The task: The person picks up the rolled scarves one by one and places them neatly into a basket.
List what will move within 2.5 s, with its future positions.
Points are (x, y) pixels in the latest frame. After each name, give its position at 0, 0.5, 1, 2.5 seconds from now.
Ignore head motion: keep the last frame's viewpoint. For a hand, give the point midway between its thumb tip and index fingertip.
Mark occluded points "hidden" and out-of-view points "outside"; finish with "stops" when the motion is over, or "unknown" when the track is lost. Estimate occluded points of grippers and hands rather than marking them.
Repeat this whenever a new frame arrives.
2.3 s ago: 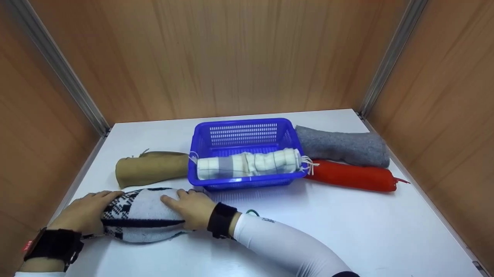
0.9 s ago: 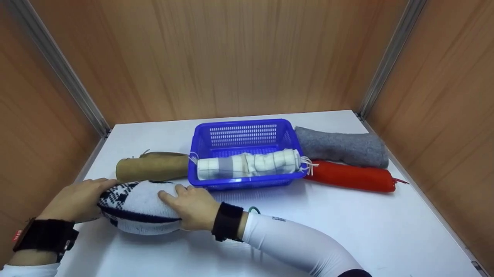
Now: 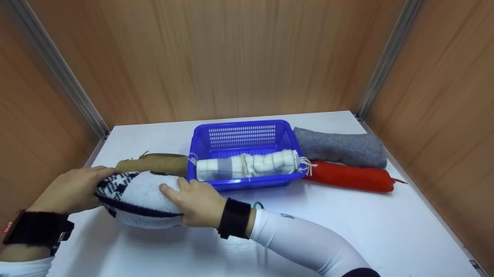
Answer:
black and white patterned rolled scarf: (144, 199) (149, 193) (161, 183) (198, 158)
left hand: (114, 188) (121, 182) (130, 174) (163, 159)
right hand: (167, 202) (175, 194) (187, 184) (224, 156)

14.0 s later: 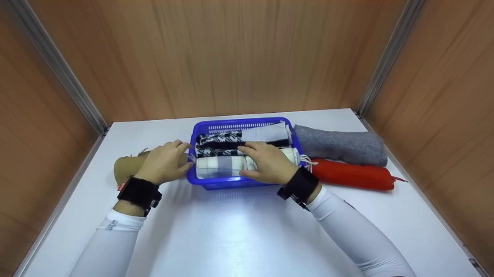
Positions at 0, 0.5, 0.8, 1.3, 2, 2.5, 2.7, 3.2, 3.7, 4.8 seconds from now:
left hand: (187, 156) (177, 158) (168, 163) (153, 166) (145, 169) (144, 168) (143, 168) (145, 166) (145, 167) (139, 176)
right hand: (235, 161) (231, 164) (229, 167) (224, 172) (220, 180) (218, 183) (218, 183) (218, 183) (215, 184) (205, 187)

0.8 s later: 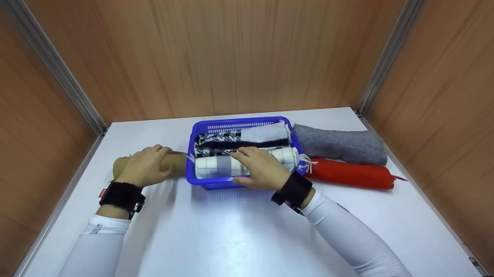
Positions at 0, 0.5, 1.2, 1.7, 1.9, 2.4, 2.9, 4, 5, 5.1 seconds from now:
tan rolled scarf: (150, 168) (150, 168) (150, 168) (150, 168) (150, 168) (150, 168) (151, 168) (149, 178) (146, 190) (147, 191)
left hand: (167, 163) (152, 166) (144, 169) (143, 168) (142, 168) (144, 166) (144, 168) (139, 176) (133, 190) (132, 191)
right hand: (228, 167) (223, 172) (220, 179) (218, 183) (217, 183) (217, 183) (214, 184) (204, 187) (189, 194) (188, 194)

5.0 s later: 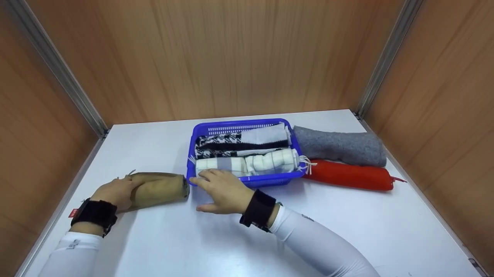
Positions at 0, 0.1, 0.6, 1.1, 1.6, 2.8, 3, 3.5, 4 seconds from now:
tan rolled scarf: (147, 192) (148, 193) (146, 197) (145, 199) (145, 201) (148, 209) (148, 210) (152, 213) (153, 215)
left hand: (134, 191) (133, 193) (131, 197) (132, 200) (132, 203) (134, 213) (135, 214) (138, 217) (139, 218)
right hand: (190, 195) (189, 195) (182, 199) (175, 203) (165, 208) (167, 215) stops

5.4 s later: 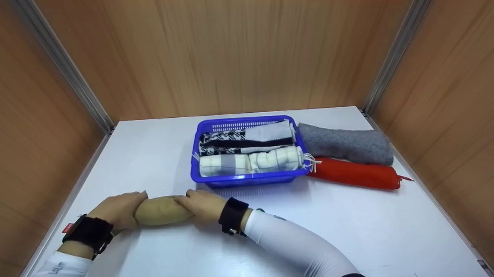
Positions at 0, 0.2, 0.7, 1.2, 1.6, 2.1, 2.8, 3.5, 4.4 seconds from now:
tan rolled scarf: (160, 211) (160, 209) (160, 204) (159, 201) (161, 194) (168, 187) (183, 178) (198, 173) (214, 167)
left hand: (135, 217) (134, 215) (134, 209) (133, 206) (135, 201) (143, 193) (157, 185) (173, 180) (188, 174)
right hand: (179, 207) (179, 205) (181, 204) (181, 202) (183, 196) (191, 188) (205, 178) (221, 170) (236, 163)

